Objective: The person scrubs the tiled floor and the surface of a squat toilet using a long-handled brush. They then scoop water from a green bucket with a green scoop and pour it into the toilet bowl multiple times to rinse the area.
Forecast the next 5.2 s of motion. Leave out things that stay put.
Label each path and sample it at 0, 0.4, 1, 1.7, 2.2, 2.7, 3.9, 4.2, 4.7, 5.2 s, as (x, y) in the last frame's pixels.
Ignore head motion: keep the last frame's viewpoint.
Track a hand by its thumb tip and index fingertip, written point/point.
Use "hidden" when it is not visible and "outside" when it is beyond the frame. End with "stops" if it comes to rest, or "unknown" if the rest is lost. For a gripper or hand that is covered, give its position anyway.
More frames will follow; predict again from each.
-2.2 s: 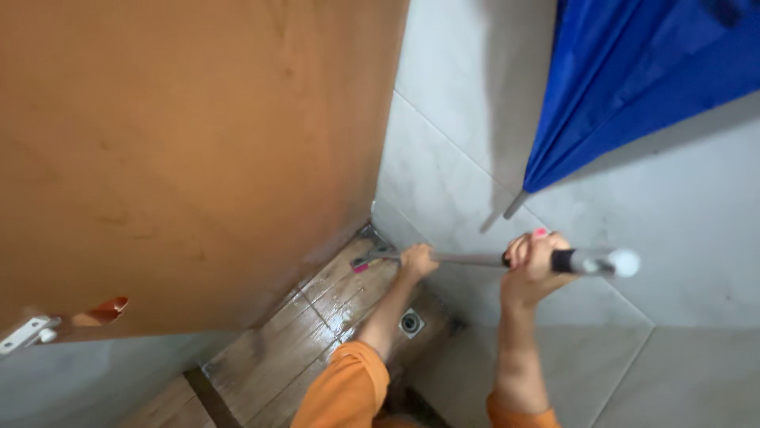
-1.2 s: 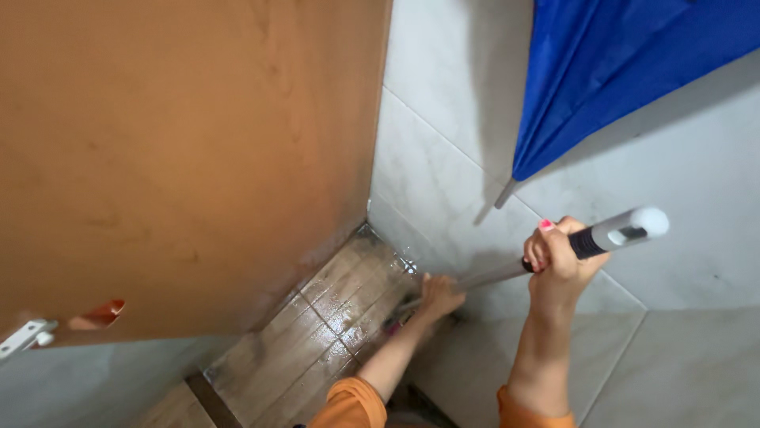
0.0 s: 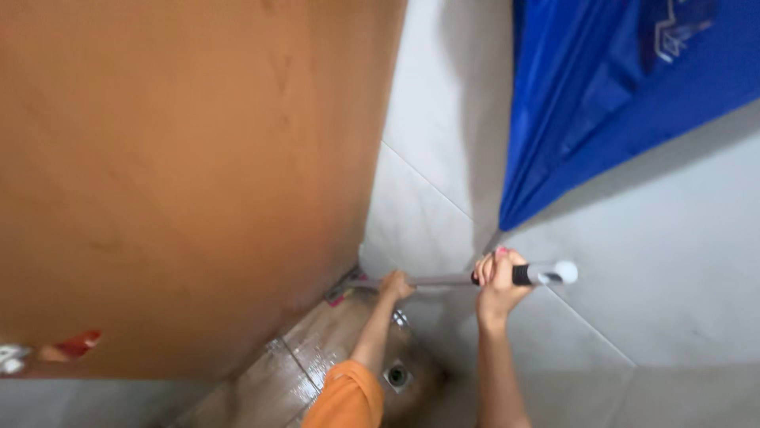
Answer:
long-handled scrub brush: (439, 281) (476, 293) (460, 271) (337, 265) outside outside outside outside outside outside
brown wooden door: (196, 184) (196, 184) (196, 184) (196, 184) (196, 184) outside outside stops
left hand: (420, 287)/(409, 275) (452, 306)/(436, 295) (436, 286)/(423, 278) (352, 283)/(343, 286) outside outside outside outside (190, 407)/(185, 396) (182, 414)/(175, 416)
right hand: (503, 249)/(501, 269) (544, 239)/(544, 262) (514, 218)/(518, 242) (298, 217)/(323, 233) outside outside outside outside outside outside

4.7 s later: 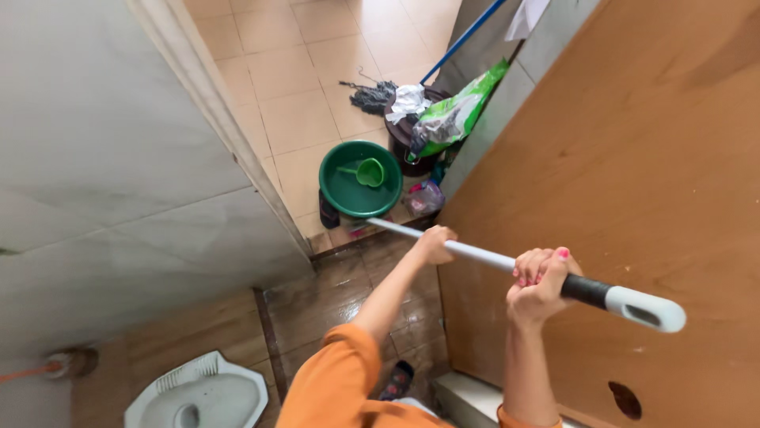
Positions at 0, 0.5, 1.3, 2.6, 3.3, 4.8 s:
long-handled scrub brush: (469, 251) (473, 251) (417, 208) (268, 131) (275, 153) (275, 153)
green water scoop: (369, 172) (369, 172) (369, 172) (369, 172) (369, 172) (381, 182)
left hand: (448, 252)/(451, 244) (450, 250)/(447, 247) (424, 213)/(412, 211) (324, 142)/(286, 138) (340, 201)/(321, 197) (342, 237)/(330, 232)
right hand: (565, 249)/(549, 277) (565, 241)/(555, 270) (476, 146)/(474, 161) (217, 94)/(195, 52) (352, 133)/(352, 130) (392, 182)/(395, 177)

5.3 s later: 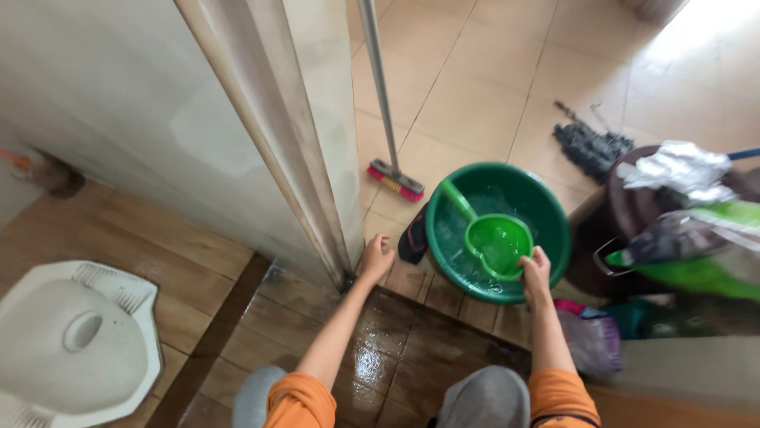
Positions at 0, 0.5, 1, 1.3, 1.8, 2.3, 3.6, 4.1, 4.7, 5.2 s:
green water scoop: (496, 244) (447, 305) (254, 302) (140, 260) (54, 178) outside outside outside (17, 257) (379, 332)
left hand: (393, 248)/(389, 235) (419, 297)/(396, 266) (212, 322)/(199, 339) (108, 301)/(114, 327) outside outside outside outside outside (303, 273)/(294, 253)
right hand: (518, 257)/(524, 254) (480, 310)/(483, 298) (299, 286)/(295, 293) (112, 286)/(110, 329) outside outside outside outside outside (381, 325)/(376, 338)

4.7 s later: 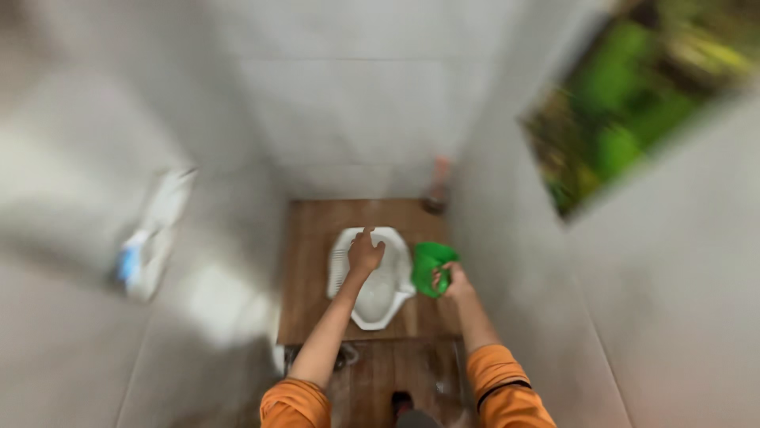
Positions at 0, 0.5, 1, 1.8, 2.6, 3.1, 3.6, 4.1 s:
green water scoop: (435, 267) outside outside outside outside (529, 424) (484, 281) (483, 287)
left hand: (382, 245)/(372, 229) (527, 416)/(528, 396) outside outside outside (534, 386)/(539, 367) (399, 340)/(396, 321) (376, 333)/(371, 314)
right hand: (441, 261)/(434, 264) outside outside outside outside outside (485, 276)/(481, 278) (496, 269)/(499, 273)

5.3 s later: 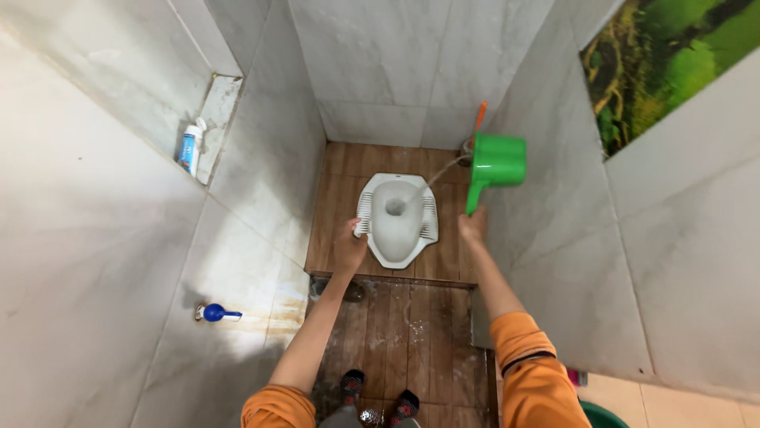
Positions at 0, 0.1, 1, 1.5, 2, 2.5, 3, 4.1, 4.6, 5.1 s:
green water scoop: (496, 162) (485, 194) outside outside outside outside outside (483, 335) (495, 359) (464, 326)
left hand: (365, 234)/(360, 218) (372, 235)/(367, 219) (579, 406)/(582, 396) (588, 421)/(595, 412) (564, 398)/(573, 391) (551, 393)/(561, 387) (559, 397)/(571, 390) (404, 245)/(407, 239) (351, 275)/(353, 263) (269, 333)/(266, 319)
right hand: (462, 214)/(474, 204) (460, 223)/(469, 216) outside outside outside outside outside (484, 356)/(491, 367) (489, 351)/(492, 357) (443, 331)/(442, 335)

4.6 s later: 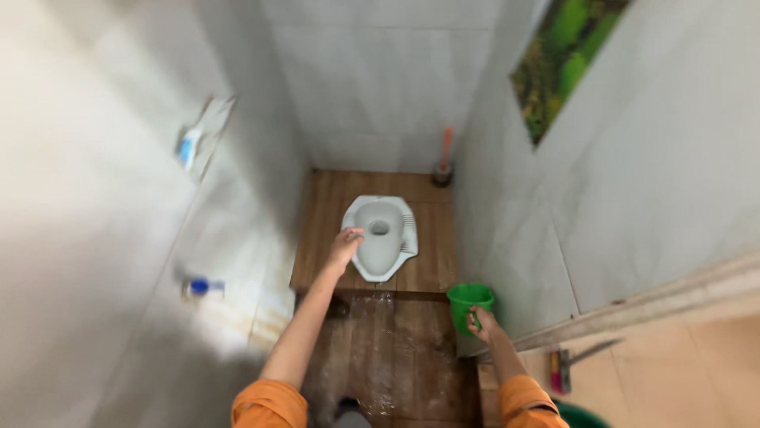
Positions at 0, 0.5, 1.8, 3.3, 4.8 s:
green water scoop: (470, 307) (446, 285) (366, 238) (473, 262) outside
left hand: (360, 238)/(361, 230) (300, 276)/(296, 268) (248, 323)/(244, 316) (346, 255)/(342, 247) (558, 396)/(549, 393)
right hand: (466, 302)/(467, 306) (430, 290)/(429, 292) (352, 274)/(366, 250) (471, 270)/(480, 284) outside

